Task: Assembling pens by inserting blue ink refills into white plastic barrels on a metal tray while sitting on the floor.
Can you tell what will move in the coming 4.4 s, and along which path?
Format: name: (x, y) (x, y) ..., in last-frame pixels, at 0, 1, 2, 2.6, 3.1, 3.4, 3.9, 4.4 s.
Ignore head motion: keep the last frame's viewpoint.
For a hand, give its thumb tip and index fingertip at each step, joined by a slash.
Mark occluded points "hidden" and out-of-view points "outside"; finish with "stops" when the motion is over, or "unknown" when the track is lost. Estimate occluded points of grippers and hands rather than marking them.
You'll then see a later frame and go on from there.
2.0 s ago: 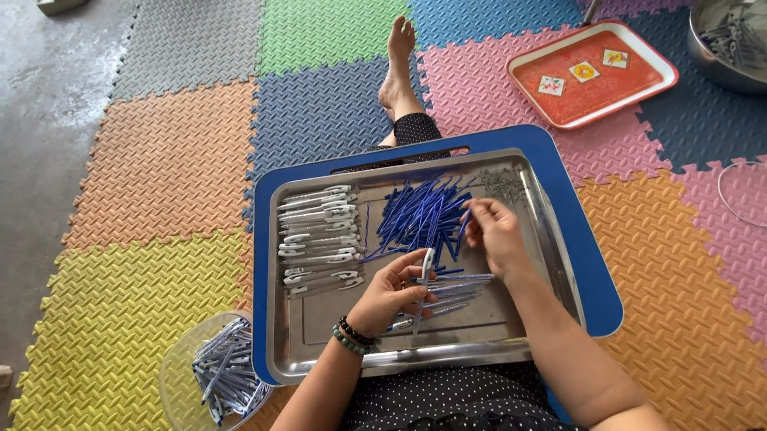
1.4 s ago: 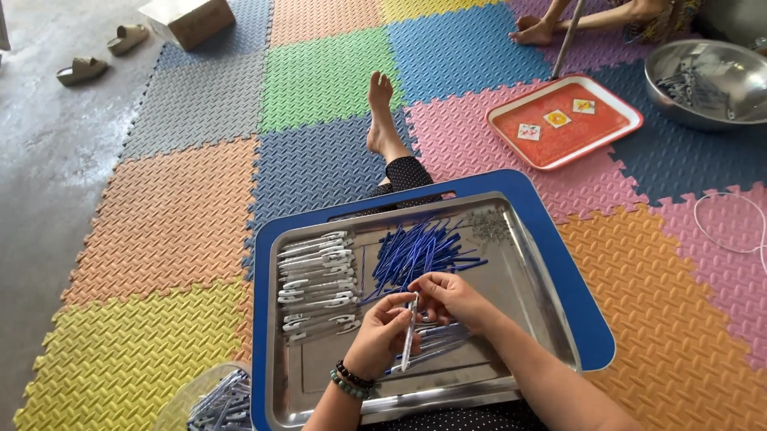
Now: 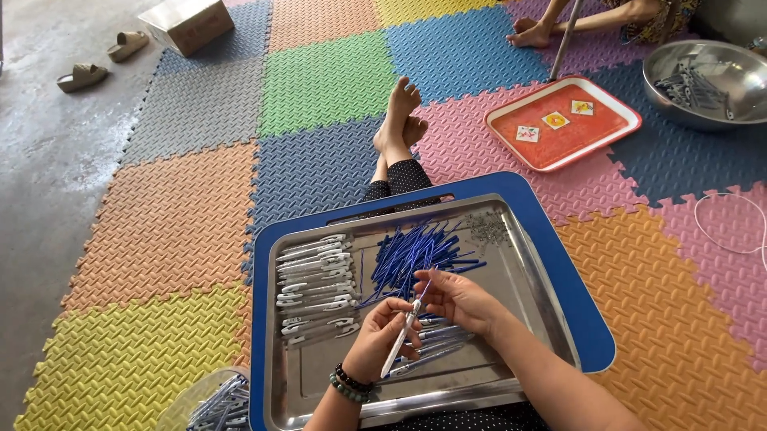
white and clear pen barrel: (401, 339) (396, 313) hidden (330, 345) stops
blue ink refill: (424, 291) (506, 220) (538, 225) (541, 223) (543, 227) (543, 226) (544, 226) (557, 227)
white and clear pen barrel: (448, 320) (448, 320) (448, 320) (448, 320) (435, 304) (434, 305) (424, 300) (420, 316)
left hand: (400, 315)/(409, 307) (400, 314)/(399, 290) (369, 320)/(373, 318) (421, 328)/(414, 323) (411, 312)/(402, 309) (410, 314)/(403, 312) (417, 289)/(419, 285) (422, 315)/(423, 287)
right hand: (433, 271)/(418, 277) (494, 222)/(495, 223) (528, 224)/(520, 230) (533, 224)/(524, 230) (534, 226)/(525, 232) (535, 226)/(525, 233) (536, 226)/(525, 232) (543, 228)/(538, 230)

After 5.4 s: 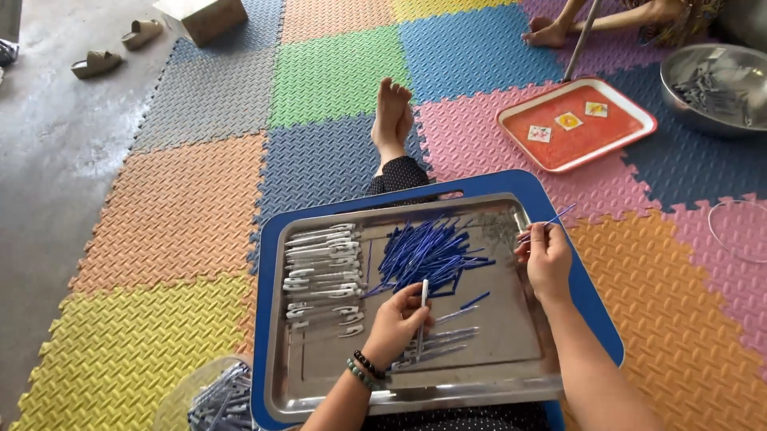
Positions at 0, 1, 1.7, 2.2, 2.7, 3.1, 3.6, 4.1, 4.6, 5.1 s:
blue ink refill: (548, 223) (438, 260) (432, 274) (424, 282) (432, 257) (424, 249) (447, 261) (422, 256) (425, 270) (423, 264)
white and clear pen barrel: (422, 316) (400, 291) (400, 291) (401, 288) (395, 288) (414, 304) (418, 323) (407, 321) (385, 311) (370, 307)
left hand: (425, 312)/(424, 287) (400, 290)/(397, 268) (398, 291)/(396, 270) (402, 295)/(394, 271) (394, 288)/(388, 265) (416, 306)/(413, 283) (418, 326)/(423, 303) (407, 318)/(410, 283) (389, 294)/(395, 292) (371, 288)/(377, 280)
right hand: (537, 225)/(528, 230) (407, 270)/(414, 265) (401, 283)/(408, 278) (398, 286)/(404, 282) (420, 275)/(438, 241) (422, 259)/(424, 272) (467, 232)/(455, 232) (429, 253)/(425, 258) (429, 260)/(426, 269) (420, 276)/(423, 268)

